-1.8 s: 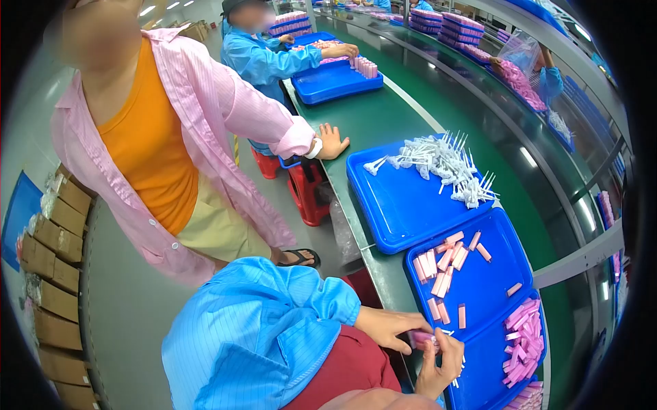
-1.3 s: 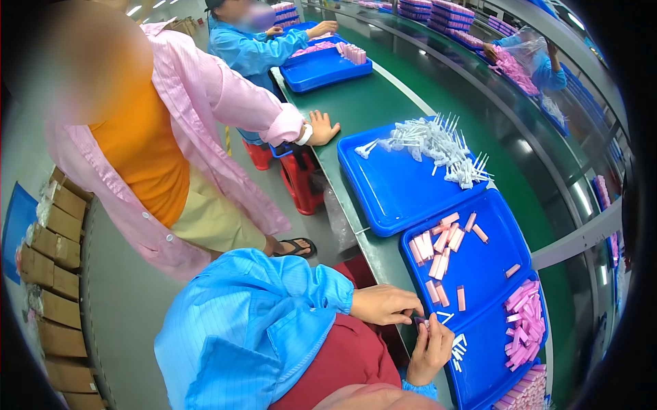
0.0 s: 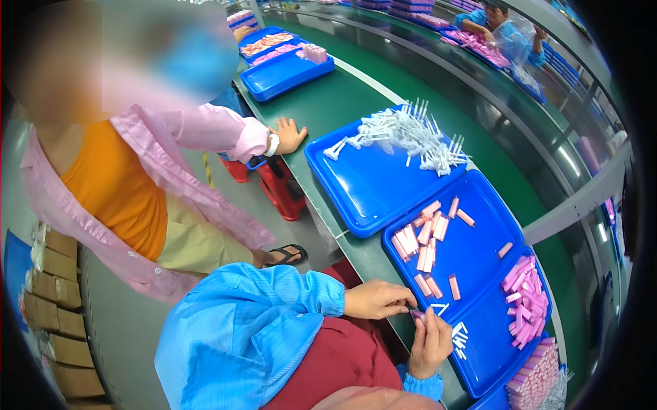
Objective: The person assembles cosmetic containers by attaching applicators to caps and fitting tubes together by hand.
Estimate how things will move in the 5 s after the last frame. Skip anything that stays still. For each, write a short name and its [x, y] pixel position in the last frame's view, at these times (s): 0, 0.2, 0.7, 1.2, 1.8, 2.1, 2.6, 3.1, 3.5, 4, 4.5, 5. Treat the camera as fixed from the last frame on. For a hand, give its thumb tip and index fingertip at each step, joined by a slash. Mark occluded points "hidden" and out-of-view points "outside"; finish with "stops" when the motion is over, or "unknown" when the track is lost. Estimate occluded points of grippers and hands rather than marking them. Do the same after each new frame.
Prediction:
pink tube and applicator assembly: [418, 316] [415, 312] [396, 221] [417, 322] [412, 315] stops
white three-pronged applicator cluster: hidden hidden hidden hidden hidden hidden hidden hidden [368, 135] [394, 188] [400, 199] hidden
left hand: [404, 311]/[412, 304] [403, 309]/[412, 303] [404, 307]/[410, 297] [402, 312]/[403, 309] [403, 289]/[409, 284] [391, 129]/[387, 99] [399, 181]/[409, 149] [355, 147]/[359, 142] [362, 137]/[368, 133] [385, 200]/[393, 191] [392, 205]/[399, 193] [381, 176]/[386, 166]
right hand: [418, 321]/[429, 309] [417, 319]/[428, 307] [398, 242]/[407, 222] [418, 330]/[429, 318] [416, 322]/[423, 308] stops

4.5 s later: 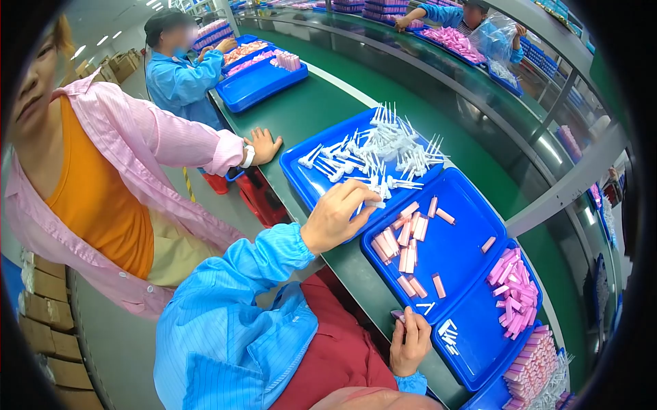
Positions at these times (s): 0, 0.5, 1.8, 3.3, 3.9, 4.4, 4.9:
white three-pronged applicator cluster: [376, 203] hidden [423, 255] [423, 307] [417, 315] [412, 311] [414, 291]
pink cosmetic tube: hidden hidden hidden hidden [455, 297] [447, 295] [429, 300]
left hand: [368, 210]/[374, 198] [355, 182]/[359, 172] [396, 266]/[414, 264] [405, 317]/[418, 313] [398, 325]/[413, 323] [393, 321]/[409, 320] [402, 314]/[413, 306]
right hand: [399, 322]/[408, 309] [400, 322]/[409, 309] [400, 322]/[409, 309] [513, 339]/[522, 334] [464, 300]/[467, 284] [456, 297]/[461, 280] [447, 296]/[447, 287]

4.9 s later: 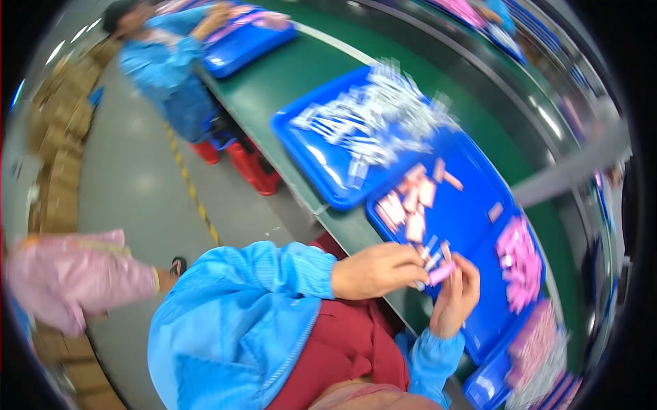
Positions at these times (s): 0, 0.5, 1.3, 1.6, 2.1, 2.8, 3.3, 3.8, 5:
white three-pronged applicator cluster: [425, 264] [409, 257] [422, 272] [418, 265] [424, 268] [426, 277] [424, 271] [423, 261] [419, 266]
pink cosmetic tube: [440, 274] [422, 258] [429, 277] [427, 269] [433, 270] [436, 282] [431, 277] [432, 264] [431, 269]
peach tube with clear end: [447, 252] [447, 252] [455, 254] [462, 251] [462, 251] [462, 251] [462, 251] [462, 251] hidden
pink cosmetic tube: hidden hidden hidden hidden [505, 293] [451, 262] [436, 271] [431, 260] [428, 264]
left hand: [412, 289]/[424, 281] [394, 271]/[407, 267] [399, 286]/[415, 286] [399, 277]/[414, 273] [405, 276]/[419, 275] [407, 288]/[424, 286] [407, 278]/[422, 271] [406, 268]/[415, 262] [410, 271]/[417, 245]
right hand: [458, 269]/[458, 258] [463, 262]/[468, 248] [462, 247]/[469, 240] [470, 258]/[486, 248] [502, 300]/[510, 294] [456, 265]/[458, 246] [448, 270]/[444, 252] [494, 276]/[496, 266] [443, 256]/[451, 240]

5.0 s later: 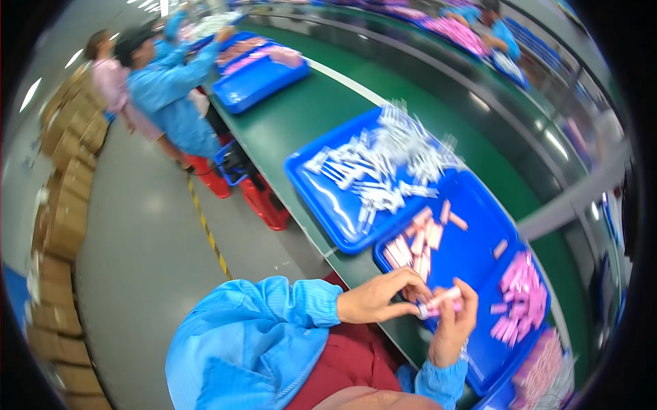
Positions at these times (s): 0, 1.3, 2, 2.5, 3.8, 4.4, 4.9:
pink cosmetic tube: [434, 311] [420, 313] [407, 318] [408, 321] hidden hidden hidden
pink cosmetic tube: [432, 306] [417, 309] hidden hidden hidden hidden hidden
pink cosmetic tube: [445, 298] [412, 306] hidden hidden hidden hidden hidden
white three-pronged applicator cluster: hidden hidden hidden hidden [371, 190] [349, 194] [409, 245]
pink cosmetic tube: hidden hidden hidden hidden hidden [493, 330] [502, 311]
left hand: [414, 313]/[422, 289] [418, 322]/[427, 322] [373, 268]/[383, 258] [372, 200]/[374, 187] [357, 194]/[375, 183] [346, 222]/[350, 212] [395, 273]/[406, 262]
right hand: [447, 298]/[455, 282] [397, 331]/[434, 286] [414, 323]/[418, 315] [413, 326]/[418, 317] [514, 346]/[518, 345] [491, 336]/[497, 330] [496, 315]/[512, 300]

